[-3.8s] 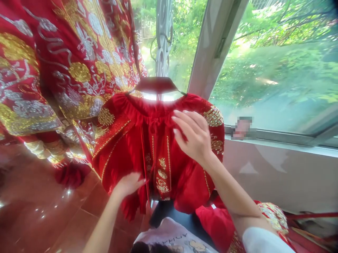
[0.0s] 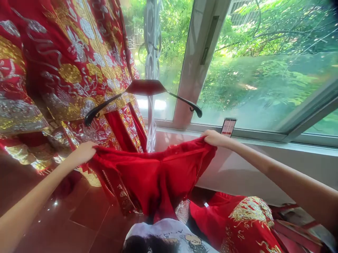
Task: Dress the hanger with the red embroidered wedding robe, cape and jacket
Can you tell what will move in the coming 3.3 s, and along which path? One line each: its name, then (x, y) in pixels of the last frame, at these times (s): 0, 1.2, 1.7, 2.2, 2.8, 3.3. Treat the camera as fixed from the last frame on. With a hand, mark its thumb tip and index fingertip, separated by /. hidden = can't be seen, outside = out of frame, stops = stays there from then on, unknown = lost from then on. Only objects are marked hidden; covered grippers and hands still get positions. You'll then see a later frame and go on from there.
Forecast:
red pleated drawstring robe with gold embroidery: (156, 176) (150, 171) (150, 171) (151, 173) (159, 166) (161, 154)
right hand: (211, 138)/(207, 142) (189, 101)/(186, 109) unknown

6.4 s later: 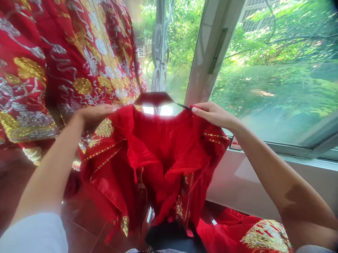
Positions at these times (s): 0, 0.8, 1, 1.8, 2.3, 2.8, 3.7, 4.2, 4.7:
red pleated drawstring robe with gold embroidery: (158, 162) (161, 155) (157, 157) (159, 158) (166, 151) (161, 158) (155, 156) (157, 158) (154, 161)
dark clothes hanger: (153, 99) (146, 99) (145, 98) (140, 97) (145, 97) (143, 98) (152, 99) (154, 98) (151, 98)
left hand: (122, 107)/(125, 107) (183, 101)/(177, 104) (182, 105)/(184, 105) (174, 100)/(172, 103) (179, 98)/(178, 101) (179, 99)/(182, 89) (129, 106)/(131, 108) unknown
right hand: (188, 112)/(191, 119) (199, 90)/(198, 104) (207, 104)/(200, 111) (192, 110)/(193, 120) (212, 69)/(216, 89) (204, 102)/(200, 110) (183, 116)/(175, 112) (178, 98)/(185, 113) (184, 108)/(185, 119)

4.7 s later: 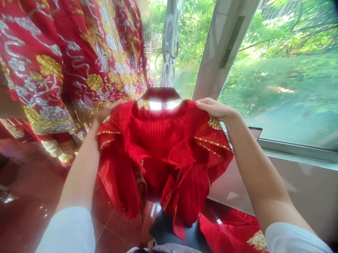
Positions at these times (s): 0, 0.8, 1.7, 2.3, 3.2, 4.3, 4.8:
red pleated drawstring robe with gold embroidery: (161, 156) (164, 156) (166, 143) (163, 148) (161, 143) stops
left hand: (121, 99)/(126, 106) (131, 103)/(128, 101) (160, 146)/(152, 153) (152, 163)/(152, 163) unknown
right hand: (194, 104)/(194, 115) (205, 103)/(206, 113) (152, 150)/(162, 159) (172, 161)/(176, 173) (173, 160)/(176, 168) (167, 198)/(166, 193) (161, 189)/(160, 190)

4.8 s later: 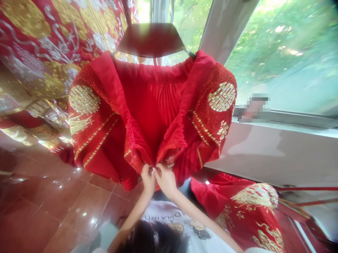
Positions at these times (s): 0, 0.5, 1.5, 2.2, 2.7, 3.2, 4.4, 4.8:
red pleated drawstring robe with gold embroidery: (152, 121) (152, 121) (152, 121) (152, 123) (150, 123) (149, 122) (151, 129) (151, 129)
left hand: (154, 168)/(154, 171) (153, 170)/(154, 172) (153, 161)/(156, 161) (156, 163)/(158, 164) (150, 157)/(152, 159) (155, 158)/(157, 162) unknown
right hand: (156, 168)/(155, 169) (155, 168)/(157, 175) (154, 161)/(154, 167) (155, 158)/(155, 165) (153, 158)/(151, 167) (155, 156)/(154, 163) (149, 143)/(146, 151) (160, 142)/(161, 142)

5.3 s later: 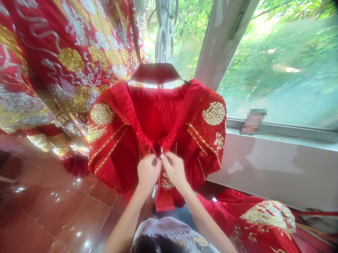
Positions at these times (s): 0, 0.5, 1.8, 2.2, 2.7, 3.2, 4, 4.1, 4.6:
left hand: (157, 160)/(156, 167) (161, 172)/(161, 177) (155, 153)/(146, 154) (151, 156)/(144, 161) (144, 170)/(137, 165) (141, 172)/(135, 164) (128, 190)/(110, 159) (129, 187)/(108, 160) (135, 170)/(136, 165)
right hand: (162, 155)/(164, 164) (153, 156)/(152, 165) (155, 163)/(156, 170) (154, 163)/(155, 170) (154, 164)/(155, 172) (155, 164)/(156, 172) (157, 165)/(160, 175) (157, 166)/(159, 175) (160, 165)/(162, 175)

